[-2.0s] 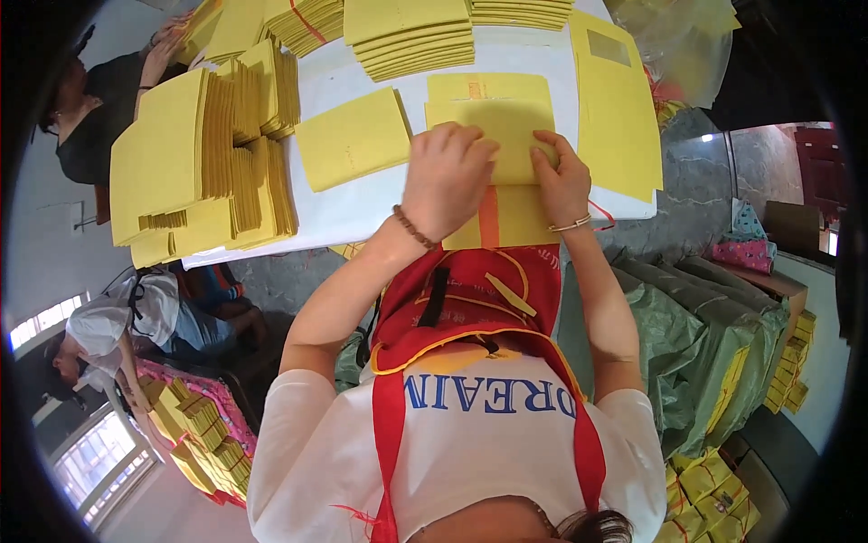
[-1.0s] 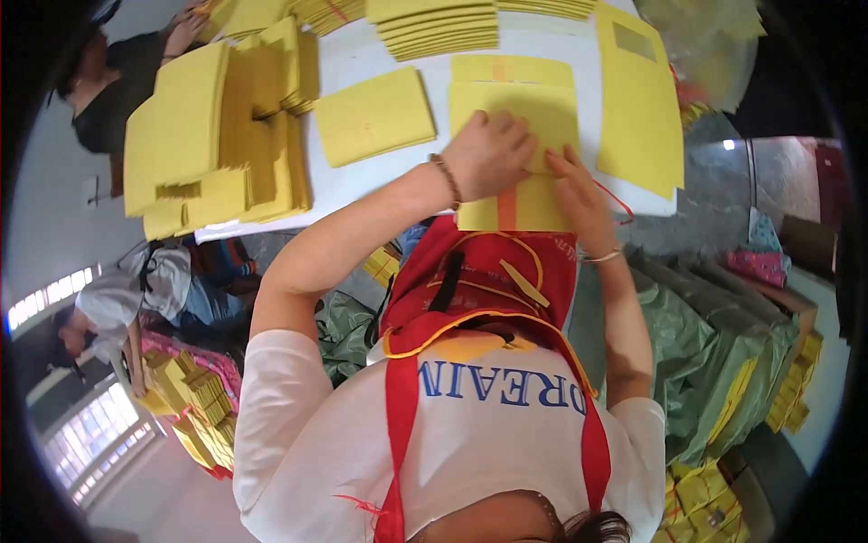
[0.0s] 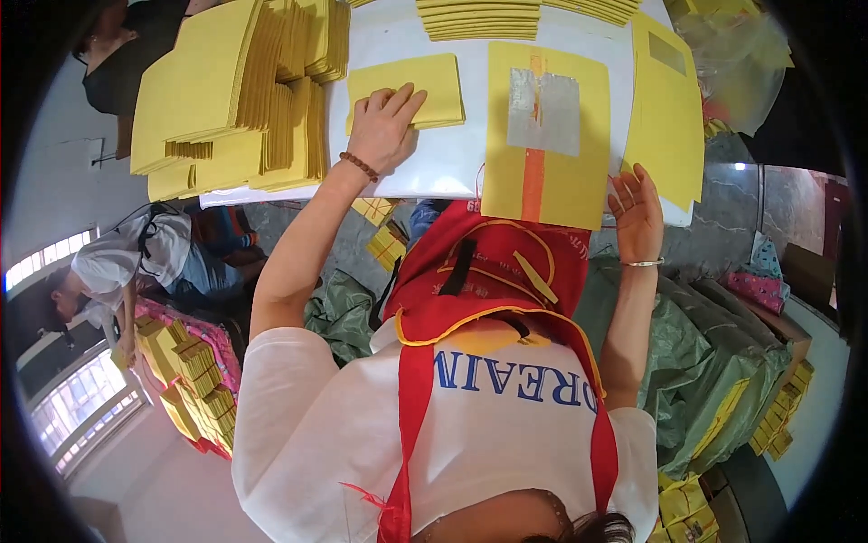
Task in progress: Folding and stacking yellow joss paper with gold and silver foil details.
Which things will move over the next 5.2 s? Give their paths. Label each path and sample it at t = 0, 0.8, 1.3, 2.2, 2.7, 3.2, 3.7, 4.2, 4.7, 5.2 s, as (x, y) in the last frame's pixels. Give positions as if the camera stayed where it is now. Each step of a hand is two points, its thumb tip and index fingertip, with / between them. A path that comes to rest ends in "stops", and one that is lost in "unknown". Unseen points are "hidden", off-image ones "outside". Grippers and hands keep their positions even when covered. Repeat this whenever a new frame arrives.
left hand: (410, 126)/(422, 93) (419, 127)/(422, 89) (485, 148)/(481, 124) (486, 150)/(480, 131) (488, 219)/(502, 188) (489, 181)/(489, 175) (487, 186)/(490, 179) (481, 190)/(484, 185) (496, 210)/(534, 194) (497, 221)/(531, 197)
right hand: (650, 181)/(635, 165) (621, 179)/(621, 160) (609, 176)/(607, 158) (747, 295)/(755, 291) (556, 203)/(559, 181) (599, 197)/(583, 167) (570, 214)/(580, 173) (585, 211)/(583, 171) (578, 199)/(583, 167) (580, 196)/(585, 164)

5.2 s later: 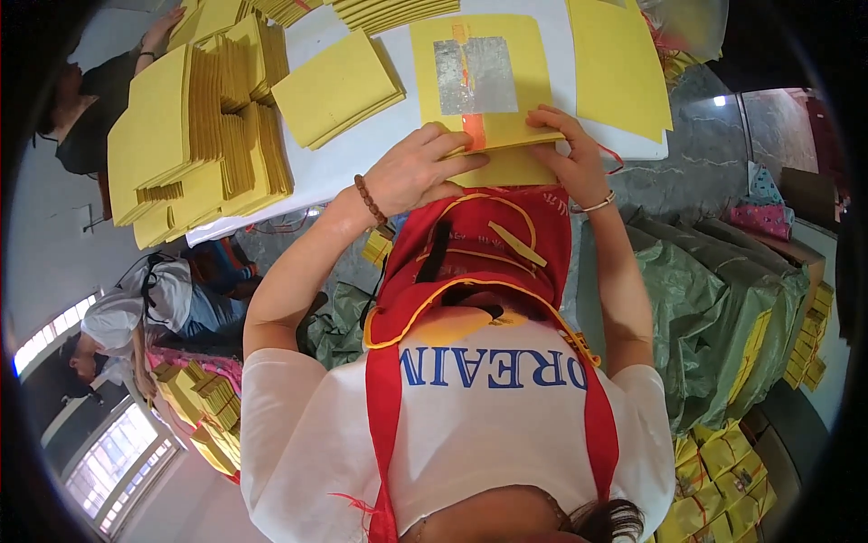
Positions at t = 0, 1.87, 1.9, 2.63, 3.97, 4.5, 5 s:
yellow joss paper bunch with silver foil: (484, 88) (484, 97) (484, 97) (488, 147) (488, 106) stops
left hand: (456, 193)/(483, 159) (454, 170)/(480, 140) (454, 173)/(480, 141) (423, 175)/(453, 157) (436, 111)/(417, 85) (485, 98)/(478, 62) (509, 129)/(513, 87)
right hand: (538, 149)/(534, 115) (534, 150)/(534, 111) (534, 149)/(534, 112) (544, 191)/(536, 164) (531, 120)/(539, 102) (531, 120)/(540, 102) (496, 168)/(515, 116)

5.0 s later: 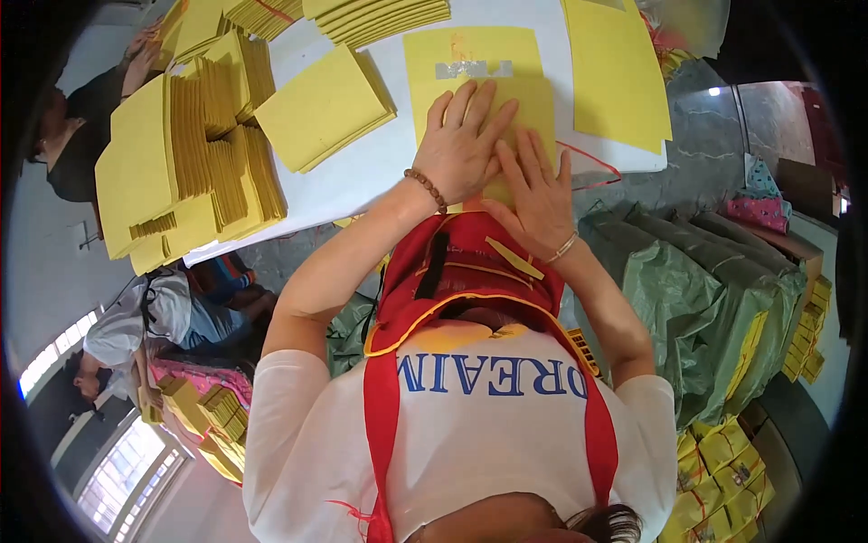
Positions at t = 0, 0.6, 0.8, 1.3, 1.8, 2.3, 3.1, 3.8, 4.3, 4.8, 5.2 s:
yellow joss paper bunch with silver foil: (488, 125) (480, 131) (482, 128) (319, 109) (323, 104) (324, 105) (315, 114) stops
yellow joss paper bunch with torn silver foil: (473, 57) (473, 57) (473, 57) (473, 57) (473, 57) (473, 57) (473, 57) (481, 120) (480, 117) (479, 102) (480, 102)
left hand: (505, 147)/(509, 103) (467, 160)/(478, 123) (451, 142)/(470, 111) (313, 134)/(328, 98) (341, 146)/(333, 110) (348, 140)/(328, 105) (451, 212)/(464, 166) (446, 209)/(462, 175) (447, 201)/(460, 176) (438, 162)/(439, 157) (440, 161)/(443, 154)
right hand: (493, 190)/(512, 136) (576, 155)/(567, 123) (589, 154)/(582, 130) (595, 143)/(589, 127) (590, 147)/(583, 130) (566, 144)/(562, 124) (536, 161)/(537, 139) (534, 160)/(536, 135) (541, 149)/(534, 133) (535, 185)/(534, 139) (531, 187)/(534, 135)

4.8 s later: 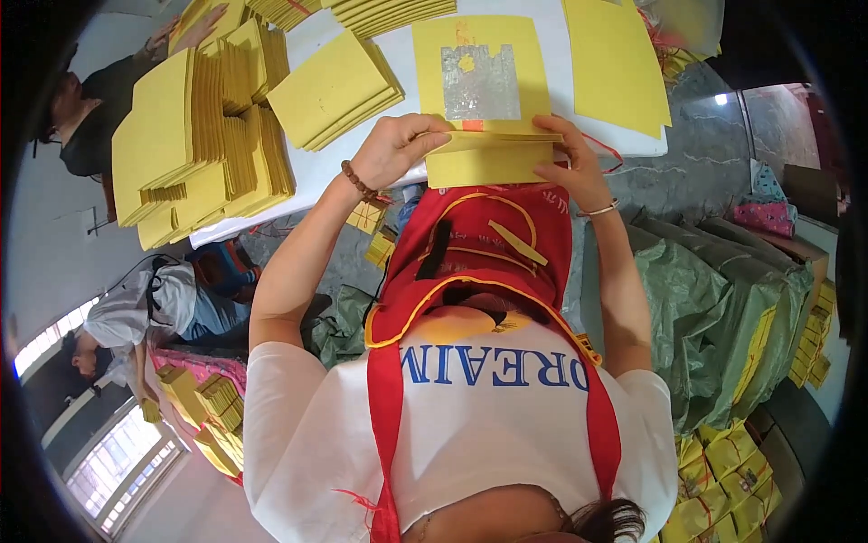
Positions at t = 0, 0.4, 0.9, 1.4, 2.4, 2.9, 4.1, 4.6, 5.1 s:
yellow joss paper bunch with torn silver foil: (483, 84) (484, 85) (485, 86) (486, 87) (482, 82) (488, 99) (490, 115) stops
left hand: (443, 139)/(444, 136) (444, 137)/(448, 133) (457, 168)/(478, 151) (453, 190)/(477, 160) (448, 155)/(457, 140) (423, 136)/(449, 112) (434, 115)/(431, 135) (427, 109)/(424, 111) (503, 134)/(502, 87)
right hand: (538, 165)/(536, 122) (534, 168)/(537, 118) (535, 145)/(534, 121) (533, 141)/(533, 121) (534, 151)/(535, 125) (538, 143)/(544, 117) (536, 122)/(541, 100) stops

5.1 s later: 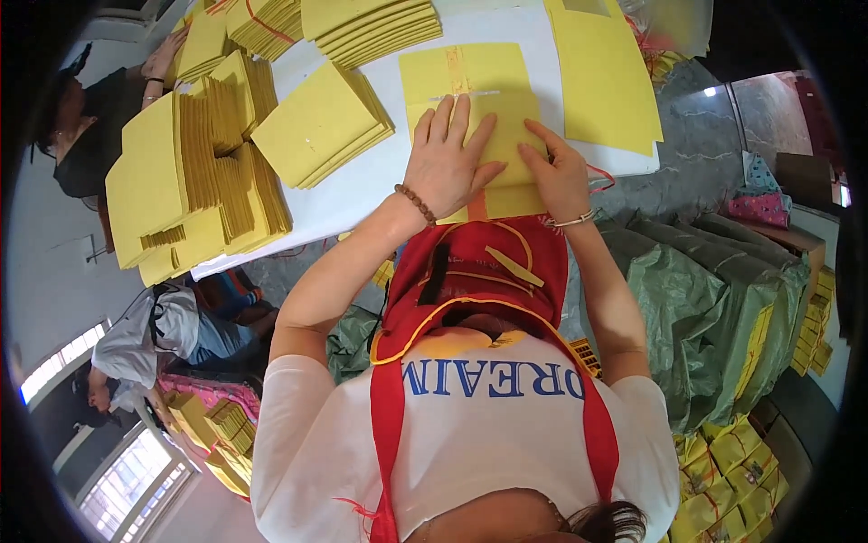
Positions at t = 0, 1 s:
left hand: (494, 165)/(491, 117) (480, 178)/(497, 141)
right hand: (522, 147)/(527, 124) (555, 176)/(548, 146)

